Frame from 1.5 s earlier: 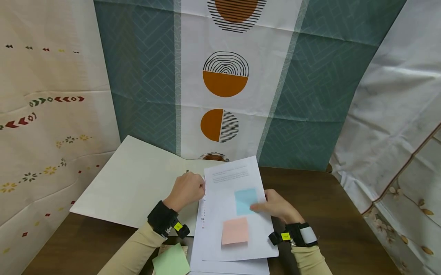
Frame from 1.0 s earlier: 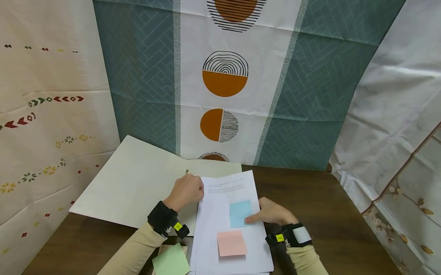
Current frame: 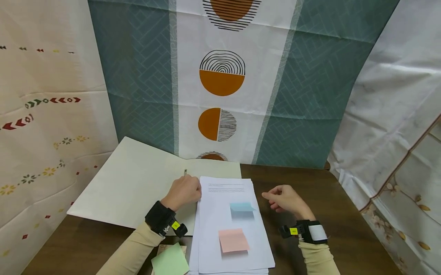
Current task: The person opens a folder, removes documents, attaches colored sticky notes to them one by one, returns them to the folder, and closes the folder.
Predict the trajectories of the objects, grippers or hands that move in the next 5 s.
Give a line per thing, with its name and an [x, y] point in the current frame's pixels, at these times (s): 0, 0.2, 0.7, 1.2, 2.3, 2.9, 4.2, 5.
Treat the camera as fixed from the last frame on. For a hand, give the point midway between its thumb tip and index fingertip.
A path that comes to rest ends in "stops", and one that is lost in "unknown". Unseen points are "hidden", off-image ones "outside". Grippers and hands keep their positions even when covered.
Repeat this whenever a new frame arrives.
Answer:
white papers with blue and pink sticky notes: [233, 223] [233, 223] [230, 224] [233, 223] [254, 191] [262, 186] [266, 185] [257, 191]
cream folder with metal clip: [167, 189] [167, 189] [167, 189] [167, 189] [169, 189] [170, 197] [175, 194] [190, 197]
left hand: [197, 193] [196, 196] [197, 200] [197, 201] [197, 203] [186, 186] [170, 201] [188, 204]
right hand: [265, 196] [263, 196] [251, 199] [244, 200] [275, 174] [286, 171] [290, 171] [279, 174]

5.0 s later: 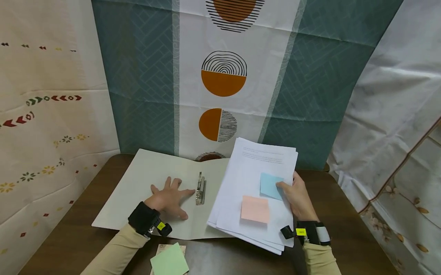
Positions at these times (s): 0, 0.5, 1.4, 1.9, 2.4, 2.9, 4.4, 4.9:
white papers with blue and pink sticky notes: [257, 192] [252, 198] [245, 209] [244, 211] [243, 211] stops
cream folder with metal clip: [190, 197] [201, 202] stops
left hand: [188, 205] [199, 211] stops
right hand: [279, 175] [271, 180] [262, 191] [268, 191] [269, 188] [270, 192] [229, 227] [228, 236]

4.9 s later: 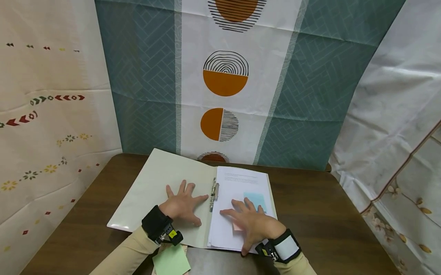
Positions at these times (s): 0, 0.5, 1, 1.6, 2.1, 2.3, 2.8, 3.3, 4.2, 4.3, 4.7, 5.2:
left hand: [201, 211] [201, 211] [202, 211] [201, 211] [201, 211] [202, 211] [208, 202] [220, 219] [219, 231] [219, 231] [217, 234] [217, 238]
right hand: [229, 235] [229, 222] [259, 195] [260, 197] [259, 194] [259, 193] [261, 191] [261, 190] [242, 186] [239, 185] [222, 183] [214, 181]

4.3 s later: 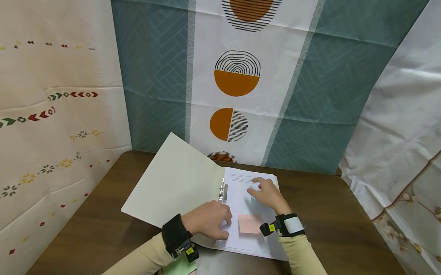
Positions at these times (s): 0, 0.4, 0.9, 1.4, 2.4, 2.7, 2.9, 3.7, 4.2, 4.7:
left hand: [226, 232] [224, 234] [223, 239] [222, 240] [220, 241] [219, 241] [218, 241] stops
right hand: [247, 186] [230, 184] [221, 181] [220, 183] [221, 178] [221, 181] [221, 184] [219, 197] [216, 205] [215, 206]

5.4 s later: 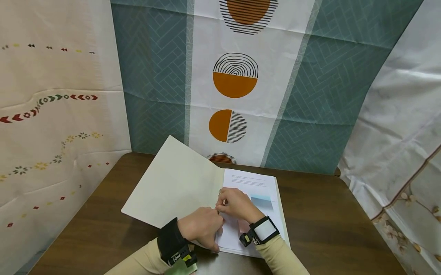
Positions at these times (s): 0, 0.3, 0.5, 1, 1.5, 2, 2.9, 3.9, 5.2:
left hand: [215, 245] [214, 246] [214, 246] [214, 248] [214, 248] [214, 248] [216, 246] [221, 216] [150, 180]
right hand: [215, 210] [216, 211] [216, 212] [217, 215] [217, 214] [217, 213] [252, 208] [253, 224] [253, 223]

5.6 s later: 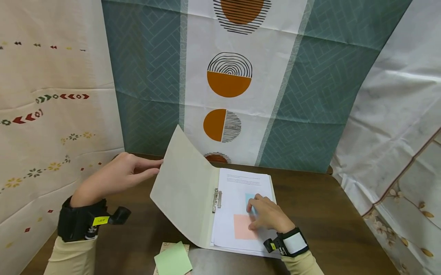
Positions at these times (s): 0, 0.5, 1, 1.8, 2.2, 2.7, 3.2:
white papers with blue and pink sticky notes: [244, 210] [240, 209] [231, 208] [242, 218] [242, 218] hidden hidden
cream folder with metal clip: [206, 199] [206, 196] [196, 197] [208, 192] [215, 195] [223, 207] [224, 207]
left hand: [159, 169] [181, 172] [192, 176] [197, 188] [202, 192] [209, 211] [209, 216]
right hand: [248, 222] [242, 220] [231, 221] [239, 203] [253, 193] [262, 193] [262, 192]

